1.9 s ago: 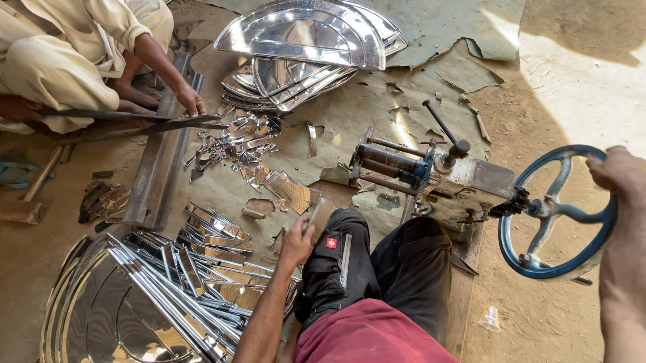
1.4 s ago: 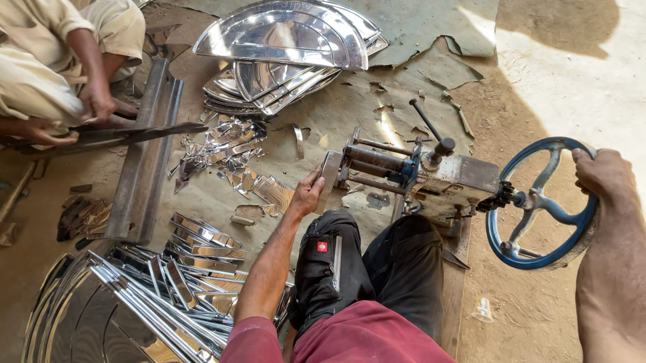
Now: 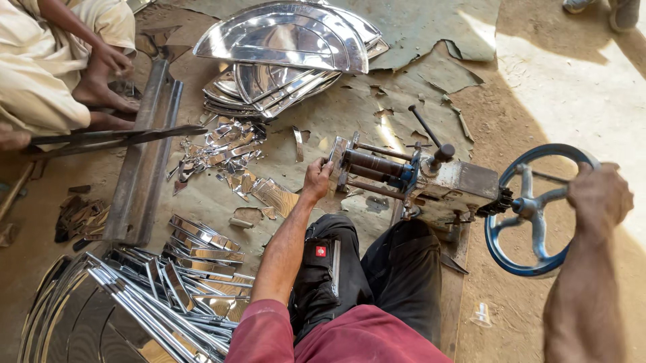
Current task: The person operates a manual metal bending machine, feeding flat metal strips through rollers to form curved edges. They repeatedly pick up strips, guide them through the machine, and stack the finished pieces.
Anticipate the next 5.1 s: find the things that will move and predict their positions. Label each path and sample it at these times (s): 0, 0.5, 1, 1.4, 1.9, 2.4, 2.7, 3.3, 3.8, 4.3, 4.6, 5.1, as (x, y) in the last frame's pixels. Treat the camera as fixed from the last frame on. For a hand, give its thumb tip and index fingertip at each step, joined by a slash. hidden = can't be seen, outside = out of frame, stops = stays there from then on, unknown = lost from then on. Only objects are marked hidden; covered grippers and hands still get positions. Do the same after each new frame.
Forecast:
black adjustment lever: (428, 130) (428, 130) (428, 130) (428, 130) (428, 130) (468, 142) (470, 145) (470, 145) (470, 145) (470, 145) (470, 145) (464, 151)
shiny metal strip: (336, 158) (342, 146) (344, 138) (319, 132) (320, 181) (322, 190) (323, 183) (333, 164) (338, 152) (343, 134) (322, 120) (319, 191)
left hand: (334, 157)/(336, 161) (339, 140)/(339, 145) (342, 129)/(340, 131) (320, 126)/(320, 124) (325, 173)/(320, 154) (324, 180)/(322, 166) (328, 174)/(328, 157) (336, 155)/(332, 155) (338, 143)/(334, 148) (347, 121)/(342, 125) (319, 108)/(317, 112) (318, 185)/(315, 169)
right hand: (578, 172)/(585, 191) (576, 188)/(607, 186) (561, 244)/(574, 241) (464, 182)/(464, 171) (483, 129)/(472, 132) (483, 119)/(488, 125) (567, 150)/(591, 158) (578, 207)/(611, 209) (560, 229)/(560, 235) (592, 195)/(598, 202) (532, 256)/(556, 264) (468, 150)/(476, 161)

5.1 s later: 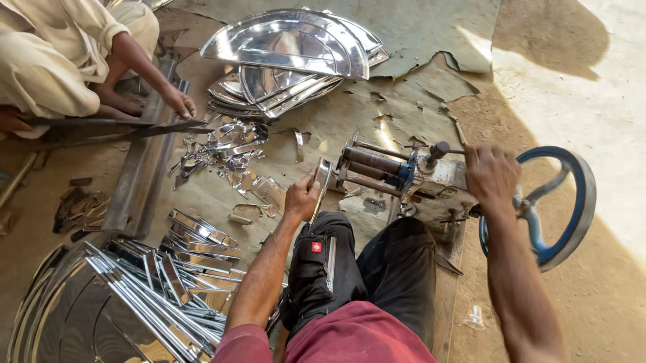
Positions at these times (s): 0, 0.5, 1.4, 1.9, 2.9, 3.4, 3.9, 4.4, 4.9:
black adjustment lever: (459, 151) (431, 177) stops
shiny metal strip: (319, 189) (329, 184) (334, 162) (343, 143) (318, 129) (331, 184) (337, 161) (340, 148) (318, 114)
left hand: (317, 182)/(315, 167) (329, 176)/(329, 161) (336, 155)/(331, 156) (345, 135)/(340, 137) (319, 123)/(321, 119) (328, 186)/(328, 172) (339, 156)/(335, 154) (342, 142)/(338, 140) (320, 112)/(317, 110)
right hand: (463, 150)/(470, 162) (545, 134)/(586, 124) (572, 151)/(588, 165) (546, 261)/(559, 272) (424, 234)/(448, 224) (503, 87)/(509, 96) (515, 264)/(527, 269) (564, 148)/(573, 168) (474, 290)/(487, 294)

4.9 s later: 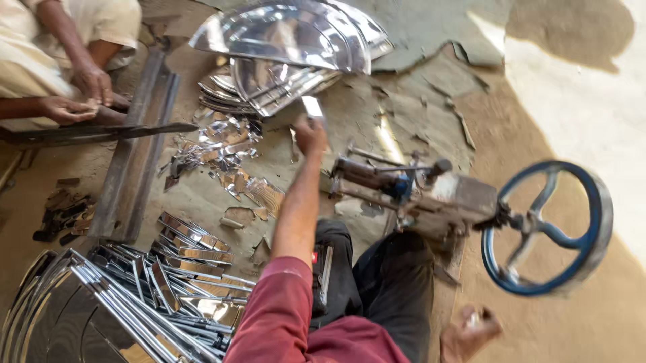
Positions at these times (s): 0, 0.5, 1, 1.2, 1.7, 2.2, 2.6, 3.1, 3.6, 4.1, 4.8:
black adjustment lever: (407, 168) (423, 176) (458, 139) (463, 141) (465, 144) (452, 137) (451, 136) (448, 141) stops
shiny metal strip: (314, 114) (202, 257) (203, 264) stops
stack of flat metal strips: (264, 196) (264, 196) (264, 196) (265, 194) (268, 194) (232, 211) (362, 302) (372, 318) (358, 313) stops
shiny metal strip: hidden hidden hidden hidden hidden hidden hidden hidden (313, 207) (319, 204) (326, 184)
left hand: (315, 112)/(312, 110) (212, 247)/(196, 242) (279, 201)/(269, 206) (287, 194)/(255, 211) (279, 204)/(257, 204) (246, 210)/(240, 202) (355, 312)/(366, 280) (376, 344)/(362, 298) (313, 201)/(310, 189) (317, 194)/(319, 176) (327, 174)/(326, 161)
right hand: (474, 304)/(487, 309) (371, 188)/(386, 157) (420, 155)/(456, 130) (424, 165)/(460, 138) (431, 173)/(464, 143) (416, 160)/(446, 138) (421, 166)/(446, 140) (530, 198)/(565, 182) (589, 191)/(602, 194) (592, 185)/(598, 198) (570, 277)/(574, 283)

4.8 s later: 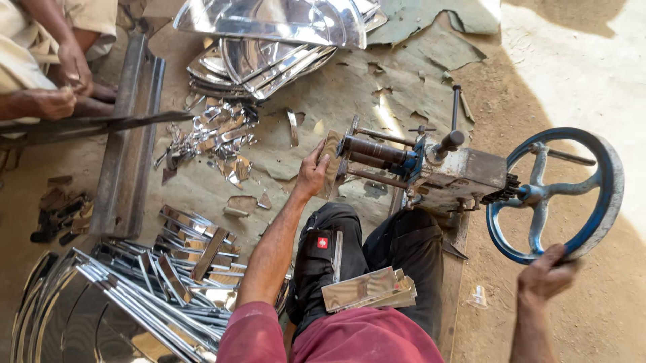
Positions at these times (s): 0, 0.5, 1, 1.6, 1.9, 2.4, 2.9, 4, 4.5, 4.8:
black adjustment lever: (455, 113) (455, 113) (455, 113) (455, 113) (455, 113) (458, 135) (478, 167) stops
shiny metal strip: (328, 164) (330, 159) (333, 140) (338, 116) (301, 101) (274, 216) (317, 177) (329, 157) (330, 155) (333, 149)
left hand: (328, 154)/(326, 141) (330, 147)/(327, 155) (333, 128)/(330, 139) (335, 105)/(331, 114) (299, 96)/(300, 105) (270, 200)/(274, 205) (315, 165)/(313, 157) (329, 149)/(327, 151) (333, 141)/(331, 145) (335, 135)/(333, 143)
right hand: (574, 241)/(577, 246) (588, 156)/(589, 175) (591, 186)/(609, 191) (518, 247)/(532, 248) (472, 236)/(489, 229) (428, 133)/(453, 142) (528, 23)/(515, 42) (568, 244)/(571, 245) (582, 128)/(607, 133) (585, 190)/(595, 187)

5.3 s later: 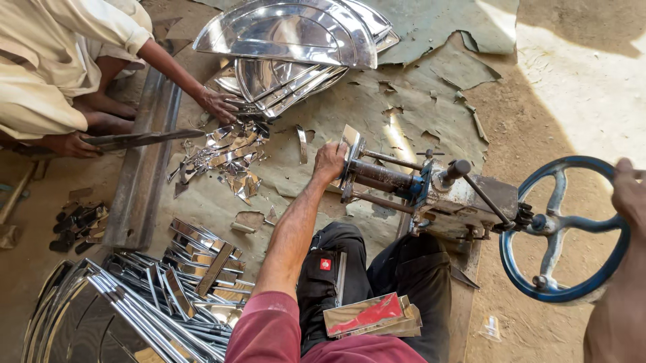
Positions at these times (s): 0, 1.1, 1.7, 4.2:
blue handwheel: (565, 229) (570, 241) (568, 224) (558, 223)
black adjustment lever: (485, 198) (468, 190) (432, 178) (432, 178)
shiny metal strip: (347, 147) (286, 196) (334, 191) (341, 156)
left hand: (348, 137)/(344, 147) (291, 185)/(286, 170) (336, 181)/(335, 161) (346, 147)/(343, 149)
right hand: (624, 169)/(622, 188) (466, 199)/(448, 170) (595, 143)/(634, 133) (590, 148)/(604, 160)

